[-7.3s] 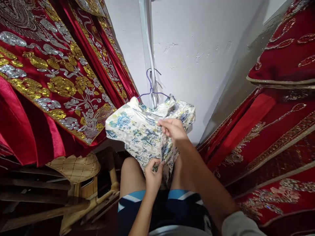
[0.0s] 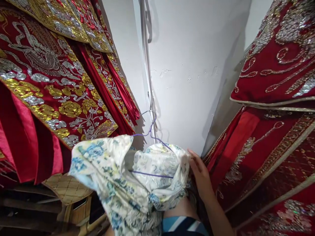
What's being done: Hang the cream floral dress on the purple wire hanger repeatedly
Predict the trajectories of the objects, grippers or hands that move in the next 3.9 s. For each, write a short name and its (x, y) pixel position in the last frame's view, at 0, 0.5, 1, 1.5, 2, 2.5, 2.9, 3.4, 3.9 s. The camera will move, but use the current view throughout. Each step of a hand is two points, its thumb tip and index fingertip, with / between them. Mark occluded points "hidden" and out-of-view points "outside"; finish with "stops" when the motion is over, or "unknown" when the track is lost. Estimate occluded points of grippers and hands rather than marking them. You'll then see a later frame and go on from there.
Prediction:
cream floral dress: (129, 187) (140, 167) (149, 151) (147, 148) (149, 148) (151, 148) (155, 149) (155, 149) (152, 146)
right hand: (190, 160)/(186, 152) (207, 173)/(199, 169) (175, 173)/(170, 175) (158, 163)/(160, 173) (163, 169)/(163, 180) (158, 135)/(157, 142) (159, 125)/(158, 131) (155, 131)/(160, 137) (160, 130)/(161, 131)

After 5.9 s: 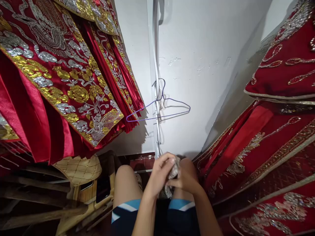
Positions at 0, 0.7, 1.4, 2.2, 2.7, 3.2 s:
cream floral dress: (172, 174) (170, 191) (155, 151) (165, 149) (164, 146) (163, 143)
right hand: (163, 187)/(160, 168) (185, 179)/(187, 178) (177, 122)/(177, 122) (193, 121)/(194, 119) unknown

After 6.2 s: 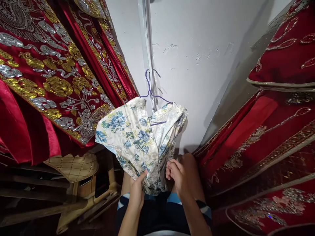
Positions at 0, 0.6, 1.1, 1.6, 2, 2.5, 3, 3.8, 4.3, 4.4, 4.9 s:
cream floral dress: (145, 141) (145, 138) (151, 138) (155, 140) (155, 137) (155, 133) (153, 138) (166, 188) (169, 185) (164, 172) (149, 147)
left hand: (146, 168)/(140, 161) (145, 171)/(133, 167) (159, 169)/(160, 169) (148, 134)/(149, 125) (153, 106)/(153, 110) (100, 118)/(103, 123) unknown
right hand: (167, 160)/(167, 167) (163, 162)/(166, 175) (154, 135)/(158, 144) (152, 109)/(155, 118) (156, 113)/(159, 121) (151, 147)/(158, 155) (156, 156)/(158, 164) (176, 159)/(159, 168) (188, 196)/(179, 187) (178, 169)/(176, 166) (167, 117)/(169, 120)

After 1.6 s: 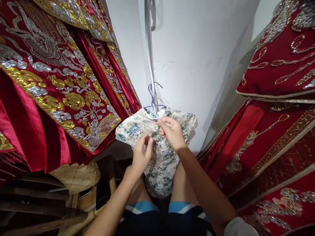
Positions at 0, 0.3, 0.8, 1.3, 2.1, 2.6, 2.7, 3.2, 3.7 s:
cream floral dress: (158, 146) (159, 143) (157, 140) (156, 145) (171, 193) (173, 190) (168, 178) (153, 153) (159, 149)
left hand: (152, 140)/(152, 132) (157, 116)/(156, 119) (106, 126)/(109, 131) unknown
right hand: (156, 118)/(158, 126) (160, 122)/(162, 128) (155, 153)/(162, 161) (159, 162)/(162, 170) (179, 164)/(163, 174) (193, 198)/(183, 191) (181, 173)/(179, 171) (168, 124)/(170, 127) (177, 127)/(179, 123)

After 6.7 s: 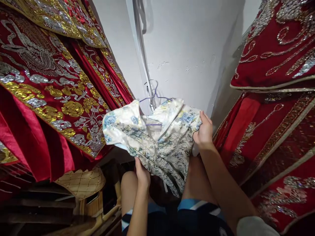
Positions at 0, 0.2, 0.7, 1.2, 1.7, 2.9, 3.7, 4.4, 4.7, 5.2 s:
cream floral dress: (157, 141) (159, 143) (145, 143) (153, 138) (149, 142) (163, 139) (172, 177) (155, 162) (154, 157) (156, 156)
purple wire hanger: (154, 100) (154, 100) (154, 100) (154, 100) (154, 100) (154, 100) (154, 100) (154, 100) (154, 100) (158, 110)
left hand: (137, 156)/(143, 149) (151, 161)/(145, 155) (162, 166)/(154, 157) (164, 166)/(163, 164) (164, 170)/(167, 172) (137, 149)/(139, 148) (166, 155)/(171, 157) (140, 158)/(138, 163) (124, 154)/(122, 158) (134, 122)/(133, 117)
right hand: (202, 112)/(201, 113) (199, 121)/(199, 120) (164, 159)/(171, 170) (164, 163)/(163, 173) (158, 110)/(157, 113) (167, 154)/(169, 164) (170, 184)/(168, 177) (162, 128)/(158, 121) (162, 124)/(169, 128) (170, 133)/(166, 134)

